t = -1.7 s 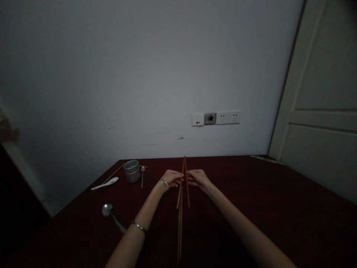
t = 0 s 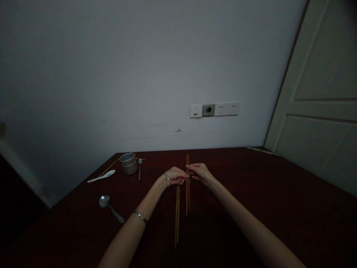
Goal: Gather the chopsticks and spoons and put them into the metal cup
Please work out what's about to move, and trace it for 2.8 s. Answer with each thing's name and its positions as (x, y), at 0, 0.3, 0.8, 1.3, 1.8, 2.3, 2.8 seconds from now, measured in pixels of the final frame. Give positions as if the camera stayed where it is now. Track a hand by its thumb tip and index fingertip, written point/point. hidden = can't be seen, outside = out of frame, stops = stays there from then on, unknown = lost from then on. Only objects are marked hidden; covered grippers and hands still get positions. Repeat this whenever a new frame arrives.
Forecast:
reddish-brown chopstick: (187, 185) (188, 187) (188, 200) (185, 205) stops
reddish-brown chopstick: (189, 183) (190, 185) (190, 201) (188, 206) (188, 208) stops
left hand: (191, 177)/(188, 178) (191, 179)/(189, 180) (178, 168)/(175, 175) (173, 172)/(172, 178) stops
right hand: (187, 166)/(187, 168) (186, 168)/(187, 169) (184, 181)/(187, 183) (183, 189)/(185, 188) (184, 191)/(186, 189) stops

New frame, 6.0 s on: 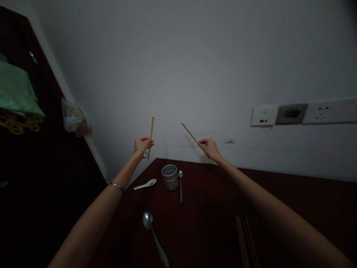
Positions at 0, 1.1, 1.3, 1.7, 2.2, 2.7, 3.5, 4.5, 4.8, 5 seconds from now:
light bamboo chopstick: (151, 138) (253, 213) (255, 216) (260, 218) (269, 228) (282, 247) outside outside outside outside
light bamboo chopstick: (195, 139) (272, 228) (270, 228) (272, 227) (281, 237) (295, 256) outside outside outside outside
left hand: (153, 140)/(152, 141) (251, 201)/(249, 197) (254, 204)/(250, 199) (260, 208)/(254, 201) (269, 215)/(264, 208) (286, 236)/(280, 232) (231, 196)/(229, 200) (225, 199)/(225, 202) stops
right hand: (199, 144)/(198, 144) (258, 221)/(254, 213) (256, 224)/(255, 217) (266, 206)/(264, 209) (260, 188)/(260, 191) (259, 194)/(259, 195) (254, 226)/(263, 228) (259, 242)/(269, 241) (256, 239)/(264, 238) (255, 238)/(261, 236)

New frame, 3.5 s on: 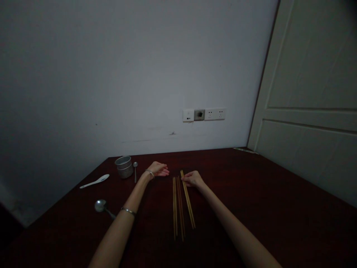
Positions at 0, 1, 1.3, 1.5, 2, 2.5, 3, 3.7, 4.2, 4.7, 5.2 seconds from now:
slender metal spoon: (136, 171) (136, 171) (136, 171) (136, 171) (136, 171) (136, 171) (136, 171) (135, 171) (139, 171) (150, 163) (171, 149)
left hand: (169, 166)/(168, 169) (166, 170)/(166, 171) (166, 171)/(166, 172) (166, 171)/(166, 172) (166, 165)/(167, 167) (141, 159)/(141, 162) (133, 178)/(131, 182) (136, 175)/(136, 175) (137, 175)/(138, 173) (151, 165)/(150, 167) (172, 152)/(171, 155)
right hand: (181, 179)/(184, 178) (183, 186)/(186, 183) (182, 186)/(185, 183) (181, 185)/(184, 183) (182, 177)/(183, 179) (171, 169)/(169, 170) (173, 171)/(170, 172) (176, 170)/(173, 171) (176, 171)/(173, 172) (175, 169)/(173, 170) (173, 162)/(173, 160)

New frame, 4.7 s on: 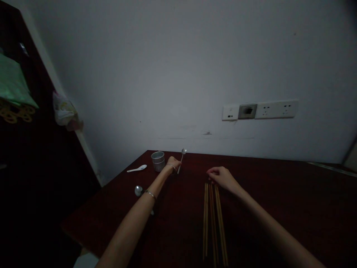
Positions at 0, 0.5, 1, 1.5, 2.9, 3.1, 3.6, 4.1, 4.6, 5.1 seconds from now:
slender metal spoon: (181, 161) (206, 150) (212, 150) (225, 173) (230, 212) (230, 212) (227, 212) stops
left hand: (183, 164)/(181, 166) (207, 154)/(205, 158) (209, 149)/(203, 156) (227, 167)/(226, 170) (206, 178)/(208, 179) (206, 177)/(208, 179) (207, 178)/(209, 180) (208, 178)/(209, 181) (207, 174)/(208, 177) (215, 168)/(214, 168)
right hand: (209, 174)/(206, 174) (208, 166)/(207, 164) (224, 157)/(223, 158) (230, 156)/(231, 162) (220, 186)/(220, 182) (219, 189)/(220, 185) (218, 189)/(219, 185) (218, 190)/(219, 185) (219, 187)/(221, 183) (225, 169)/(225, 170)

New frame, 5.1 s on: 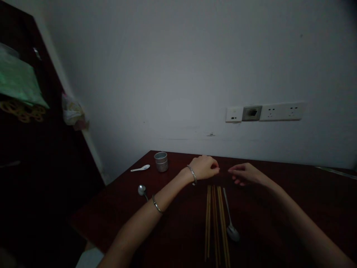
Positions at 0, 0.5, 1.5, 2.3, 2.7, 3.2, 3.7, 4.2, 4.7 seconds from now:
large metal spoon: (147, 198) (147, 198) (149, 201) (210, 170) (231, 174) (239, 188) (237, 201) (237, 205) (236, 207)
left hand: (218, 170)/(217, 170) (160, 188)/(165, 187) (146, 203)/(146, 204) (213, 169)/(211, 166) (235, 173)/(231, 170) (226, 170)/(226, 171) (209, 167)/(209, 170) (205, 169)/(206, 173) (203, 171)/(204, 174)
right hand: (228, 171)/(228, 172) (223, 172)/(223, 173) (221, 173)/(222, 174) (220, 161)/(216, 150) (231, 155)/(229, 150) (236, 166)/(234, 161) (231, 181)/(229, 177) (230, 185)/(229, 181) (229, 190)/(228, 186)

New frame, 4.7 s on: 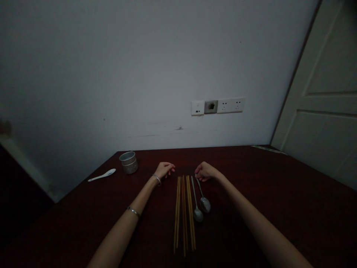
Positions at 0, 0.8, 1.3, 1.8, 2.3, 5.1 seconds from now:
right hand: (196, 178)/(195, 175) (195, 180)/(196, 176) (195, 180)/(196, 175) (196, 176)/(197, 177) (196, 175)/(196, 176) (200, 170)/(199, 172)

